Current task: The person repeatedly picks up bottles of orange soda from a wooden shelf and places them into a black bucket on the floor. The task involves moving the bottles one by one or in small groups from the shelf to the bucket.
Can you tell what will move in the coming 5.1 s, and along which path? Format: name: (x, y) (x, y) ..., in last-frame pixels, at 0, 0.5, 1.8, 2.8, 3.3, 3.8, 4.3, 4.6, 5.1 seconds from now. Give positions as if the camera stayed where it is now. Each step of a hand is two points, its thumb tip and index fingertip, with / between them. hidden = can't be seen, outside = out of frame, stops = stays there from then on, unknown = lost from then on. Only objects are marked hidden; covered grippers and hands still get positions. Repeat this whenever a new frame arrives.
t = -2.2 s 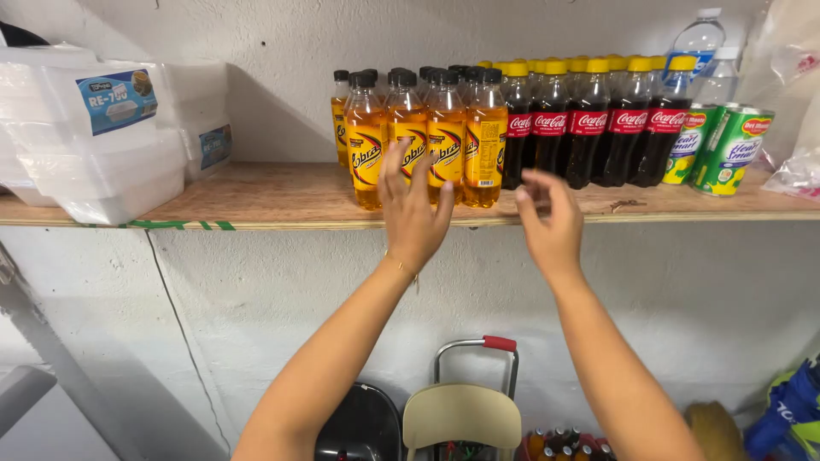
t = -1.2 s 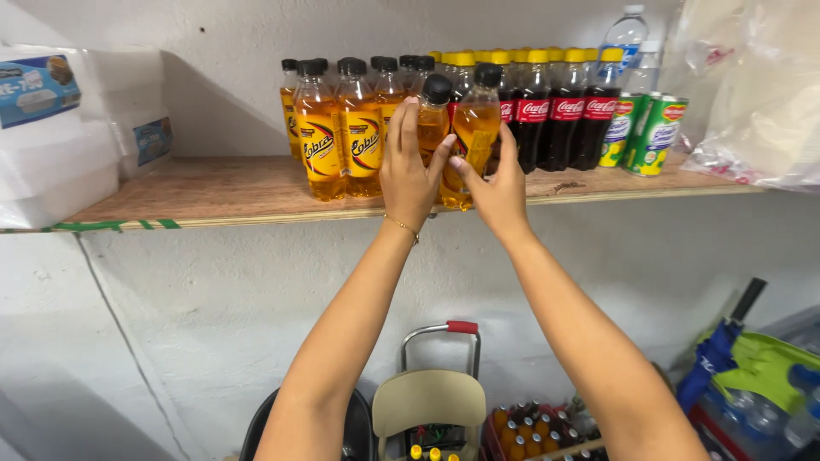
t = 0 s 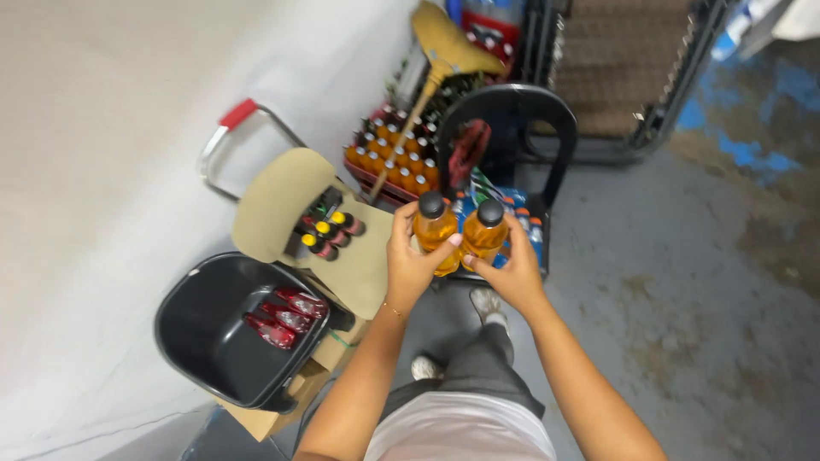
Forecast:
orange soda bottle with black cap: (436, 233) (480, 257) (362, 264) (358, 258) (359, 265) stops
orange soda bottle with black cap: (484, 234) (516, 265) (378, 251) (374, 246) (376, 254) stops
left hand: (462, 240)/(426, 204) (502, 262)/(475, 242) (371, 257)/(350, 257) (365, 259)/(339, 255) (369, 275)/(338, 274) (314, 211)/(282, 209) (161, 194)/(89, 197) outside unknown
right hand: (463, 258)/(491, 213) (502, 282)/(521, 250) (379, 262)/(374, 238) (377, 254)/(368, 229) (389, 243)/(371, 221) (308, 195)/(285, 173) (160, 153)/(117, 110) outside unknown

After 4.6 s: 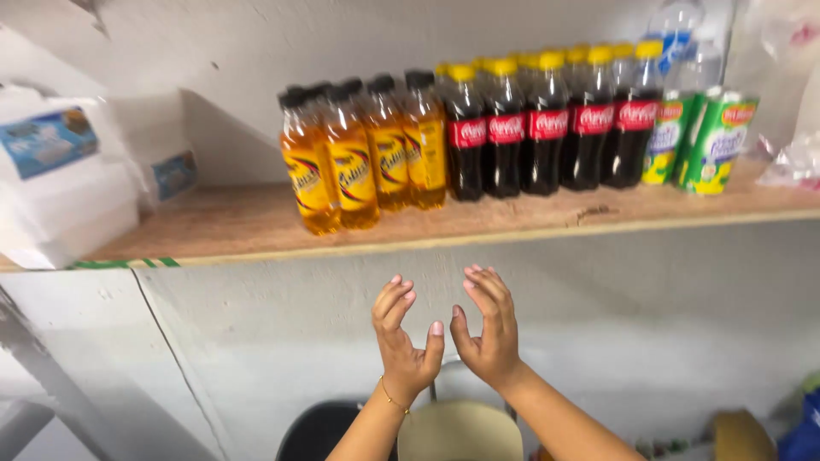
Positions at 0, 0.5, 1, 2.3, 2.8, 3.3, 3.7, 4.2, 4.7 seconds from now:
orange soda bottle with black cap: (309, 164) (309, 164) (312, 157) (394, 365) outside outside outside outside outside
orange soda bottle with black cap: (351, 160) (351, 160) (362, 160) (441, 359) outside outside outside outside outside
left hand: (437, 322)/(411, 294) (333, 183)/(320, 148) (338, 166)/(275, 132) (405, 385)/(374, 334) outside outside outside outside outside
right hand: (454, 309)/(465, 284) (363, 182)/(377, 141) (343, 175)/(377, 127) (429, 388)/(444, 329) outside outside outside outside outside

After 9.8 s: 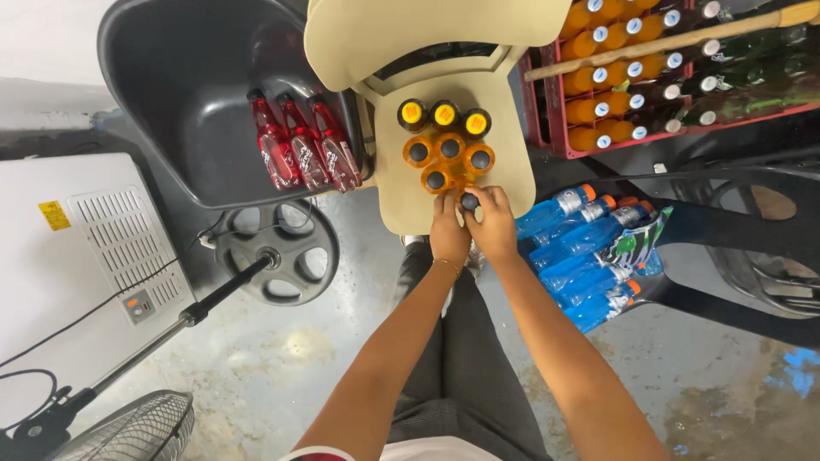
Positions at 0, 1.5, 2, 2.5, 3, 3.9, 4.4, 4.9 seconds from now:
orange soda bottle with black cap: (469, 201) hidden (444, 189) stops
left hand: (470, 212)/(456, 190) (410, 172)/(376, 145) unknown
right hand: (462, 207)/(466, 189) (390, 191)/(368, 155) unknown

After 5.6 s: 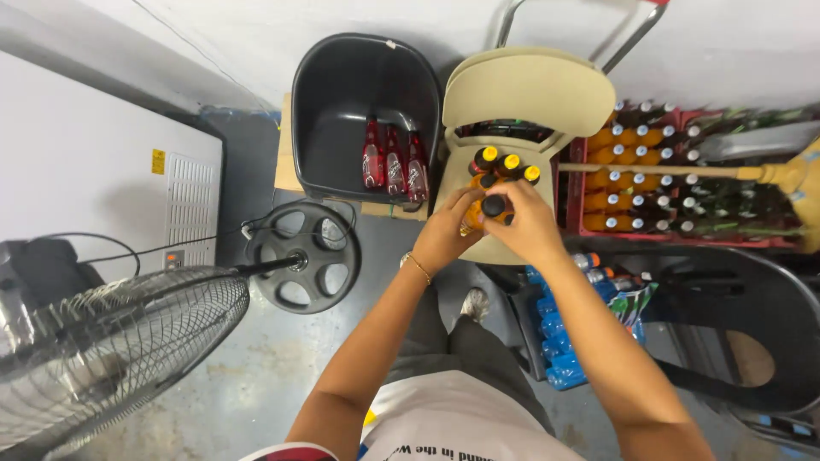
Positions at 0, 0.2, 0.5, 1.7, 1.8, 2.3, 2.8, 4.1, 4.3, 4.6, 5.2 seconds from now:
orange soda bottle with black cap: (484, 211) (473, 215) (463, 214) (461, 204) (456, 218) stops
left hand: (482, 234)/(486, 193) (468, 230)/(469, 201) (460, 229)/(458, 201) (463, 221)/(456, 192) (466, 215)/(458, 186) (499, 140)/(486, 109) (499, 31)/outside unknown
right hand: (482, 221)/(490, 193) (469, 225)/(477, 204) (463, 223)/(469, 205) (461, 207)/(461, 183) (458, 195)/(456, 169) (452, 127)/(462, 78) (484, 65)/(559, 6) unknown

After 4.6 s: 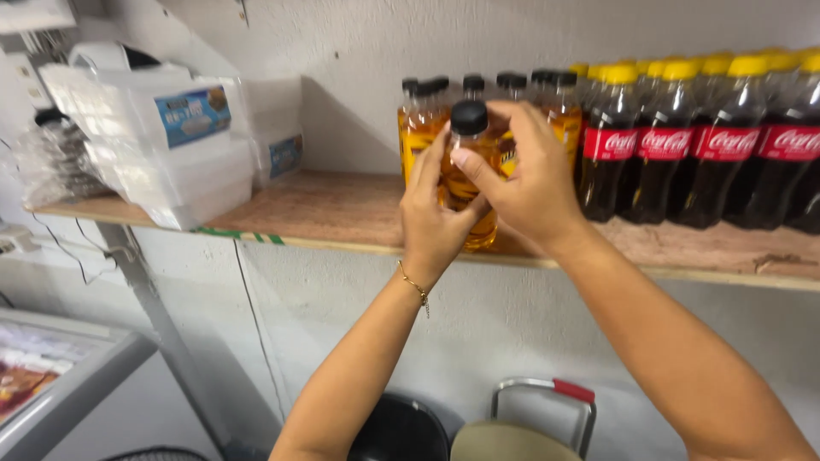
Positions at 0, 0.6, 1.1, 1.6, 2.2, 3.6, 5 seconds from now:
orange soda bottle with black cap: (469, 177) (475, 375) outside outside outside outside hidden
left hand: (499, 189)/(448, 128) (496, 411)/(456, 345) outside outside outside (492, 373)/(483, 369) (445, 163)/(413, 146)
right hand: (449, 153)/(473, 109) (455, 393)/(468, 342) outside outside outside (489, 393)/(492, 378) (460, 141)/(473, 99)

